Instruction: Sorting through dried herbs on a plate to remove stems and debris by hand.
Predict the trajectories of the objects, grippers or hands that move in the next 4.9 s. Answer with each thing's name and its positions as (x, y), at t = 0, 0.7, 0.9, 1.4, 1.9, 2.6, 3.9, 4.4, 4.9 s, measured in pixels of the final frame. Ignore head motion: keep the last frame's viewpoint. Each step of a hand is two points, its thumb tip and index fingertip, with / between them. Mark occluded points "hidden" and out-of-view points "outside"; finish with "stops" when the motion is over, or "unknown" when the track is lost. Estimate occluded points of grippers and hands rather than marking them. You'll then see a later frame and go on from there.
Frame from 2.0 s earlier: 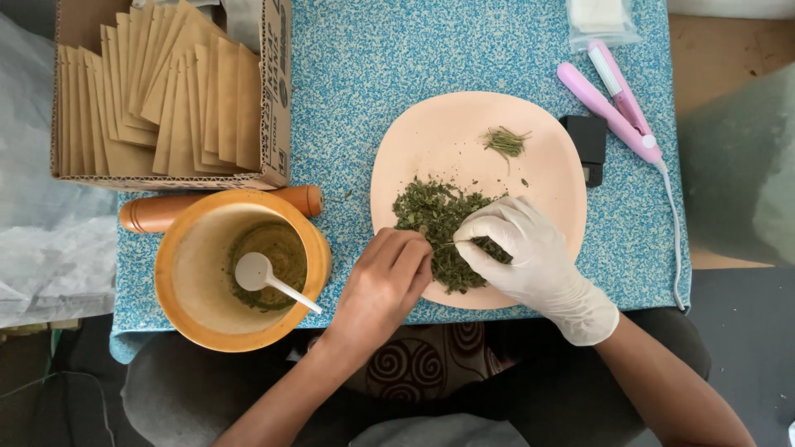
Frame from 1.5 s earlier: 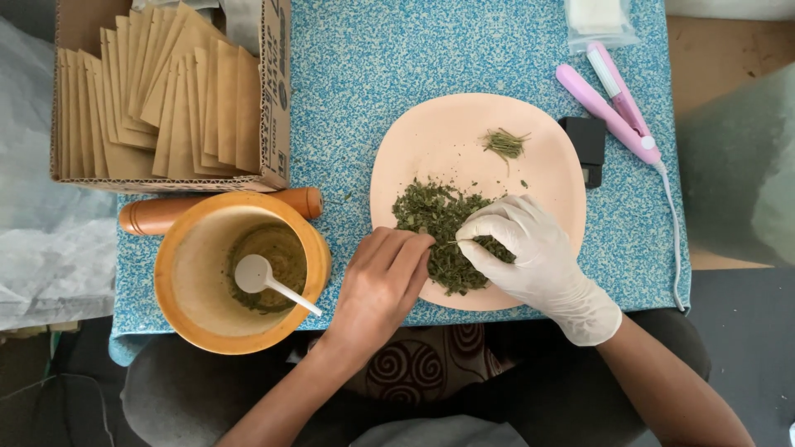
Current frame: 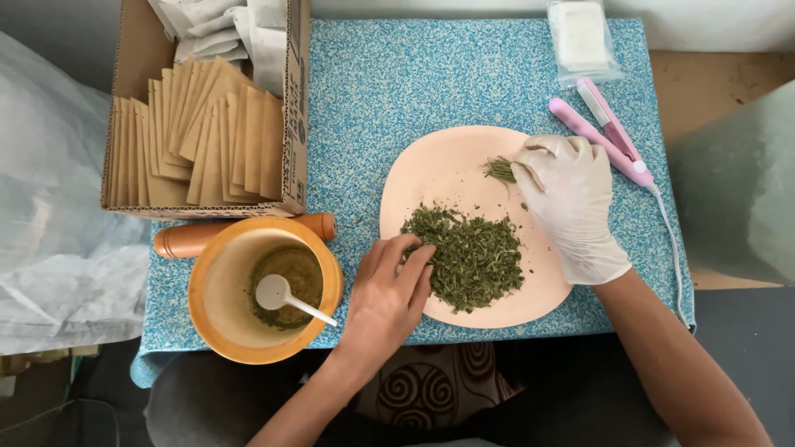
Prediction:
left hand: (428, 265)/(432, 251) (429, 268)/(436, 255) (453, 286)/(463, 269) (453, 282)/(459, 268) (455, 278)/(459, 276) (445, 273)/(445, 279) (438, 274)/(444, 272) (449, 276)/(451, 278) (445, 274)/(447, 278)
right hand: (518, 161)/(522, 160) (511, 225)/(509, 221) (477, 253)/(478, 250) (473, 258)/(484, 259) (463, 273)/(473, 274) (461, 272)/(467, 266) stops

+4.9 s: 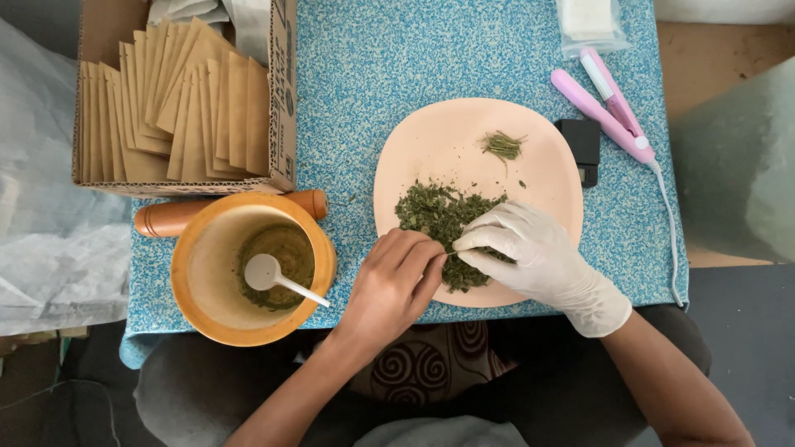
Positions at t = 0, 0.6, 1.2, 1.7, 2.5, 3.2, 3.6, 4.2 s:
thin dried herb stem: (451, 253) (474, 219) (512, 138) (513, 142) hidden hidden hidden hidden
left hand: (443, 253)/(444, 257) (450, 256)/(441, 230) (439, 254)/(439, 221) (446, 255)/(440, 229) (462, 277)/(456, 240) (438, 250)/(447, 243) (439, 247)/(445, 244) (428, 248)/(436, 248)
right hand: (460, 247)/(461, 247) (466, 221)/(496, 245) (519, 133)/(525, 134) (520, 141)/(523, 129) (468, 214)/(475, 203) (456, 237)/(462, 235) (455, 241)/(456, 241) (453, 240)/(458, 241)

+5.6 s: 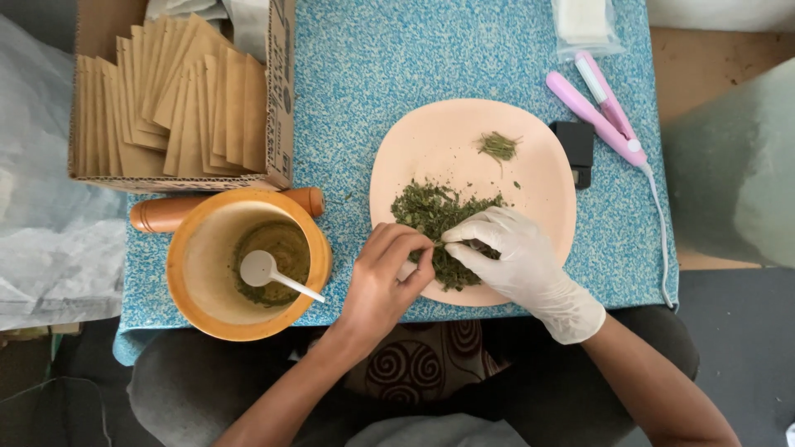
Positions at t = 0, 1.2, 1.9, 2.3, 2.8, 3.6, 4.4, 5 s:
thin dried herb stem: (439, 243) (441, 249) (500, 139) hidden hidden hidden hidden hidden
left hand: (428, 248)/(433, 250) (431, 255)/(438, 253) (419, 236)/(425, 223) (430, 249)/(440, 238) (418, 248)/(438, 240) (452, 275)/(464, 267) (442, 261)/(448, 262) (438, 256)/(443, 258)
right hand: (448, 242)/(448, 238) (443, 251)/(444, 249) (499, 140)/(501, 133) (517, 147)/(516, 140) (470, 268)/(476, 256) (460, 262)/(473, 258) (463, 260)/(473, 258) (465, 254)/(460, 238)

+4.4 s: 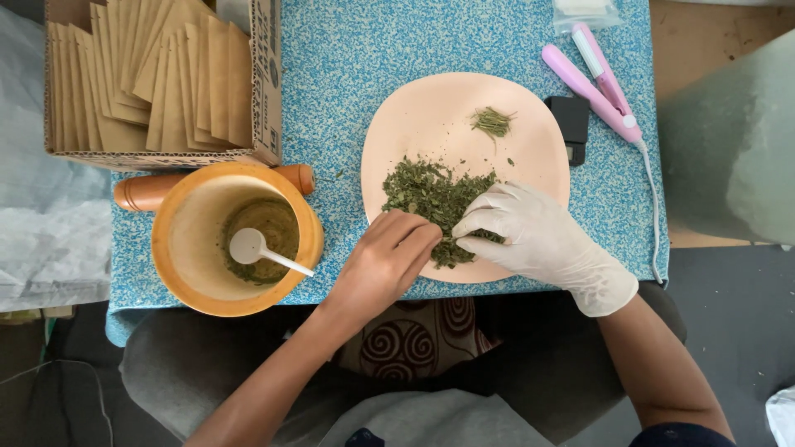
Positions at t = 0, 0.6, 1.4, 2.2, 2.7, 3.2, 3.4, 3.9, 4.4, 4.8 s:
thin dried herb stem: hidden hidden (441, 229) (441, 238) (446, 238) (437, 242) (433, 243) (472, 183) (502, 116) (506, 117)
left hand: (435, 238)/(441, 238) (431, 232)/(436, 234) (430, 232)/(437, 228) (432, 239)/(439, 239) (435, 243)/(441, 241) (433, 240)/(435, 239) (423, 231)/(422, 237) (418, 217)/(421, 203) stops
right hand: (456, 238)/(467, 235) (459, 231)/(453, 215) (448, 228)/(454, 232) (446, 240)/(448, 246) (449, 239)/(448, 249) (445, 245)/(444, 248) (443, 242)/(445, 246) (477, 182)/(478, 184) (504, 108)/(508, 103) (524, 107)/(514, 103)

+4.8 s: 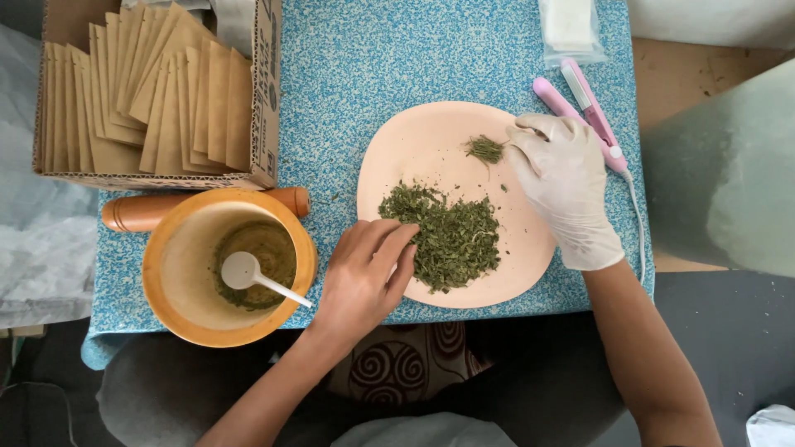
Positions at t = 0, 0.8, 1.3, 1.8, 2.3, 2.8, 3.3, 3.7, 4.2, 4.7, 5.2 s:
left hand: (410, 245)/(415, 229) (438, 272)/(432, 263) (434, 268)/(428, 265) (431, 263)/(430, 270) (427, 260)/(429, 262) (423, 260)/(427, 260) (424, 259)/(429, 256) (432, 266)/(442, 261) (434, 267)/(445, 267) (422, 254)/(429, 255) (429, 261)/(435, 259)
right hand: (517, 138)/(507, 134) (451, 266)/(458, 251) (446, 266)/(461, 258) (449, 263)/(466, 262) (454, 255)/(469, 263) (450, 261)/(461, 260) (447, 254)/(446, 251) (447, 256)/(440, 245) (450, 262)/(437, 239) (450, 255)/(438, 248) (441, 261)/(441, 252)

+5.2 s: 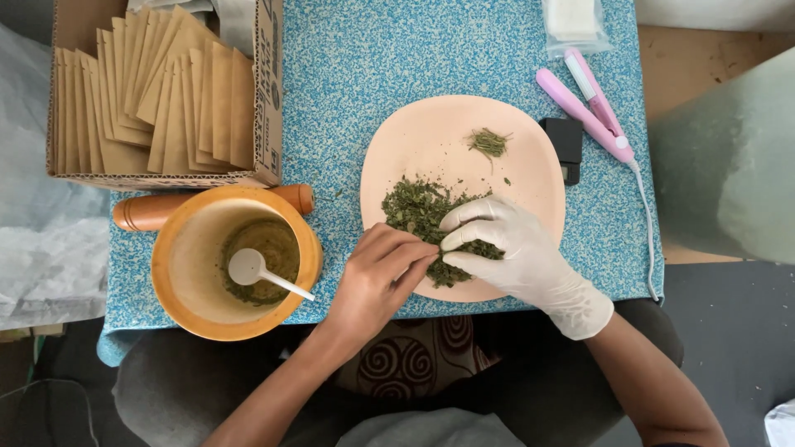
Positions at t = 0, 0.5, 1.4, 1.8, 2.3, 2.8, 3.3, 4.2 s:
small dried herb sprig: (440, 252) (440, 254) (442, 254) (439, 255) (422, 253) (428, 260) (434, 257) (443, 235)
left hand: (431, 254)/(437, 252) (434, 258)/(442, 254) (434, 256)/(444, 246) (434, 255)/(439, 255) (422, 261)/(426, 258) (427, 265)/(430, 263) (431, 266)/(430, 266) (415, 252)/(432, 242)
right hand: (443, 254)/(444, 246) (444, 253)/(445, 253) (444, 254)/(446, 249) (440, 259)/(438, 250) (438, 259)/(431, 251) (440, 262)/(442, 259) (438, 256)/(440, 255) (456, 238)/(451, 239)

